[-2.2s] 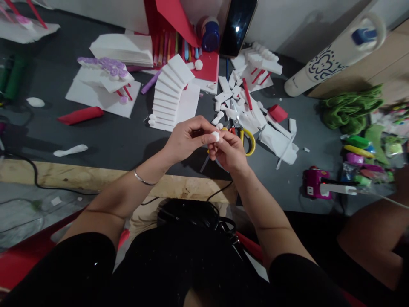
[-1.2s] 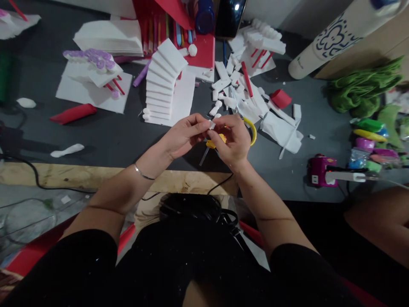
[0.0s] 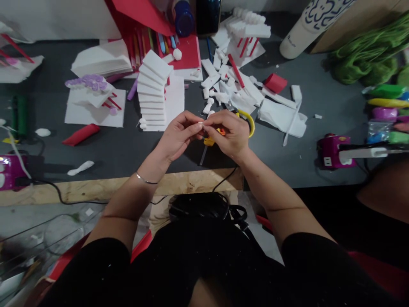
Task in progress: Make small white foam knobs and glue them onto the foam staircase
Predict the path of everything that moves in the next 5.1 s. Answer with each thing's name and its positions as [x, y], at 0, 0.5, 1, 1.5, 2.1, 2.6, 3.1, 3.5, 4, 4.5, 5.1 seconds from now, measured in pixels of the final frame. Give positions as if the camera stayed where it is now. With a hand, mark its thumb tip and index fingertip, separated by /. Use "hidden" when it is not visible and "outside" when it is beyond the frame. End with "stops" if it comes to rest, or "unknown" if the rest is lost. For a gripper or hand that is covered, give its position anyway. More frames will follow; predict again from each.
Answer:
small white foam knob: [201, 125] [200, 125] [200, 125] [191, 114] [186, 112] [181, 110] [172, 36] [181, 32] [177, 32] [172, 29] [172, 32]
yellow hot glue gun: [210, 140] [210, 140] [210, 140] [210, 140] [219, 129] [257, 99] hidden hidden hidden hidden hidden
left hand: [209, 125]/[196, 125] [207, 124]/[195, 126] [208, 124]/[195, 125] [197, 113]/[187, 115] [188, 111]/[182, 111] [185, 110]/[177, 110] [174, 32]/[162, 35] [182, 29]/[174, 34] [179, 26]/[168, 37] [175, 21]/[163, 38] [177, 24]/[164, 40]
right hand: [204, 126]/[201, 127] [202, 129]/[198, 125] [201, 126]/[199, 127] [226, 133]/[230, 126] [223, 141]/[222, 127] [235, 115]/[233, 117] unknown

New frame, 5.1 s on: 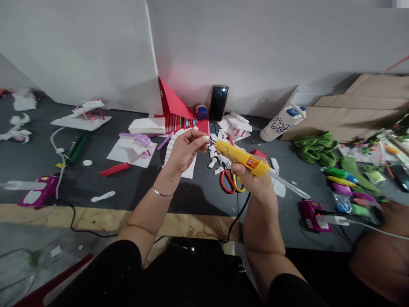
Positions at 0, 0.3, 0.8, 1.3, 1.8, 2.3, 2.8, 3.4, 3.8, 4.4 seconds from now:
small white foam knob: [208, 138] [207, 138] [203, 134] [172, 140] hidden hidden hidden hidden hidden [170, 164]
yellow hot glue gun: [242, 158] [243, 158] [251, 155] [217, 163] [211, 169] [208, 171] stops
left hand: [211, 137]/[203, 139] [210, 137]/[203, 139] [205, 134]/[198, 137] [172, 140]/[168, 141] [167, 163]/[168, 162] [166, 164]/[168, 165] [167, 163]/[169, 166] [169, 163]/[167, 165] [167, 162]/[169, 164] [170, 164]/[170, 164]
right hand: [231, 164]/[235, 173] [232, 164]/[237, 172] [239, 163]/[239, 169] [210, 172]/[217, 167] [212, 179]/[213, 172] [209, 180]/[209, 172] [193, 178]/[185, 173] [178, 175]/[173, 172] stops

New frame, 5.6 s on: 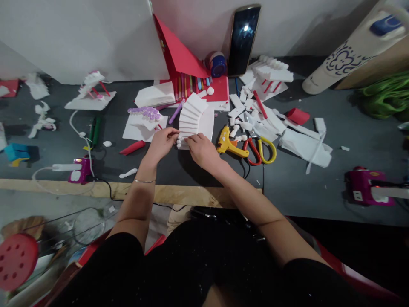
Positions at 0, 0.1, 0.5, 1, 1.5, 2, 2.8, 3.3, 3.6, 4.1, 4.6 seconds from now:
white foam staircase: [192, 119] [192, 119] [192, 119] [192, 119] [192, 119] [192, 119] [191, 118] [205, 116] stops
left hand: [177, 137]/[182, 135] [178, 139]/[182, 136] [179, 138]/[182, 136] [178, 137]/[181, 136] [176, 138]/[181, 138] [177, 137]/[182, 138] [177, 138]/[181, 138] [189, 139]/[193, 135] stops
right hand: [190, 146]/[184, 142] [190, 144]/[183, 140] [190, 144]/[181, 140] [189, 143]/[181, 140] [188, 143]/[179, 140] [190, 143]/[182, 141] [182, 137]/[183, 138] [193, 135]/[196, 137] stops

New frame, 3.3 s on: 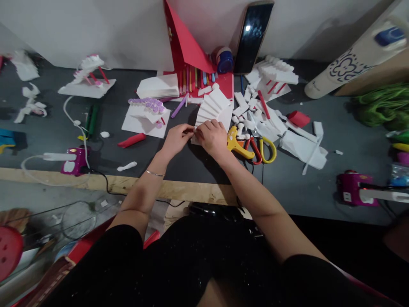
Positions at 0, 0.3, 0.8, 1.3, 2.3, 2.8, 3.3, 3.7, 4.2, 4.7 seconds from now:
white foam staircase: [212, 111] [211, 111] [211, 111] [211, 111] [211, 113] [212, 112] [211, 113] [211, 113] [211, 112] [202, 114]
left hand: [190, 134]/[195, 131] [191, 134]/[194, 132] [190, 134]/[194, 133] [190, 133]/[193, 133] [193, 131]/[196, 132] [194, 131]/[193, 132] [195, 128]/[191, 132] [193, 124]/[190, 135] [191, 123]/[191, 132] [190, 130]/[186, 138]
right hand: [195, 130]/[198, 133] [196, 131]/[197, 132] [195, 131]/[196, 133] [197, 133]/[196, 133] [205, 137]/[202, 140] [205, 137]/[202, 141] [206, 139]/[202, 140] [208, 138]/[203, 141] [212, 137]/[208, 136] [209, 139]/[203, 137]

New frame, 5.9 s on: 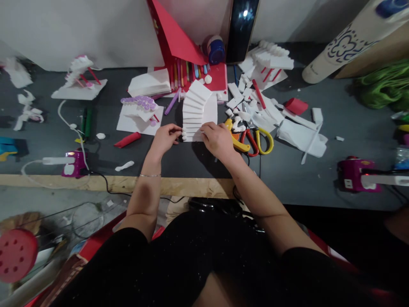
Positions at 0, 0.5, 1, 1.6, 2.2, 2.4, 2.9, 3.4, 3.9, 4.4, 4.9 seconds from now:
white foam staircase: [195, 109] [195, 109] [195, 109] [195, 109] [195, 109] [195, 109] [196, 108] [196, 108] [196, 108] [197, 106] [199, 98]
left hand: [180, 134]/[182, 132] [181, 132]/[184, 128] [182, 132]/[185, 130] [182, 130]/[187, 130] [180, 131]/[186, 130] [179, 130]/[185, 127] [179, 132]/[186, 129] [180, 132]/[186, 129] [178, 129]/[183, 125] [189, 118]/[186, 123] [191, 113]/[185, 118]
right hand: [204, 133]/[198, 133] [204, 133]/[199, 133] [204, 133]/[199, 133] [204, 133]/[198, 133] [204, 132]/[199, 132] [203, 132]/[199, 133] [191, 132]/[186, 133] [190, 134]/[185, 135] [194, 136]/[189, 135] [204, 138]/[196, 132] [225, 137]/[221, 130]

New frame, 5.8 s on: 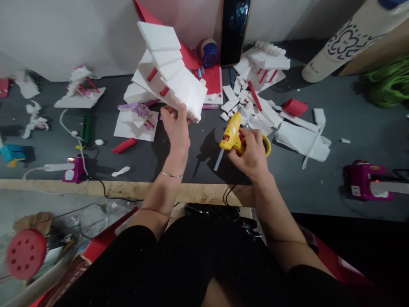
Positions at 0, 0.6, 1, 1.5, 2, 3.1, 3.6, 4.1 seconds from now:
yellow hot glue gun: [231, 133] [227, 141] [227, 141] [227, 142] [226, 143] [227, 143] [229, 145] [243, 141]
white foam staircase: [173, 72] [189, 74] [190, 73] [190, 73] [190, 73] [188, 73] [188, 74] [194, 85]
left hand: [180, 101]/[175, 106] [199, 98]/[191, 110] [202, 100]/[193, 111] [200, 105]/[193, 111] [200, 105]/[193, 112] [200, 105]/[192, 112] [198, 104]/[191, 111] [200, 105]/[195, 116]
right hand: [233, 150]/[234, 132] [213, 157]/[217, 145] [215, 155]/[218, 145] [215, 154]/[217, 145] [216, 153]/[217, 145] [218, 153]/[218, 146] [219, 152]/[219, 146] [227, 146]/[231, 141]

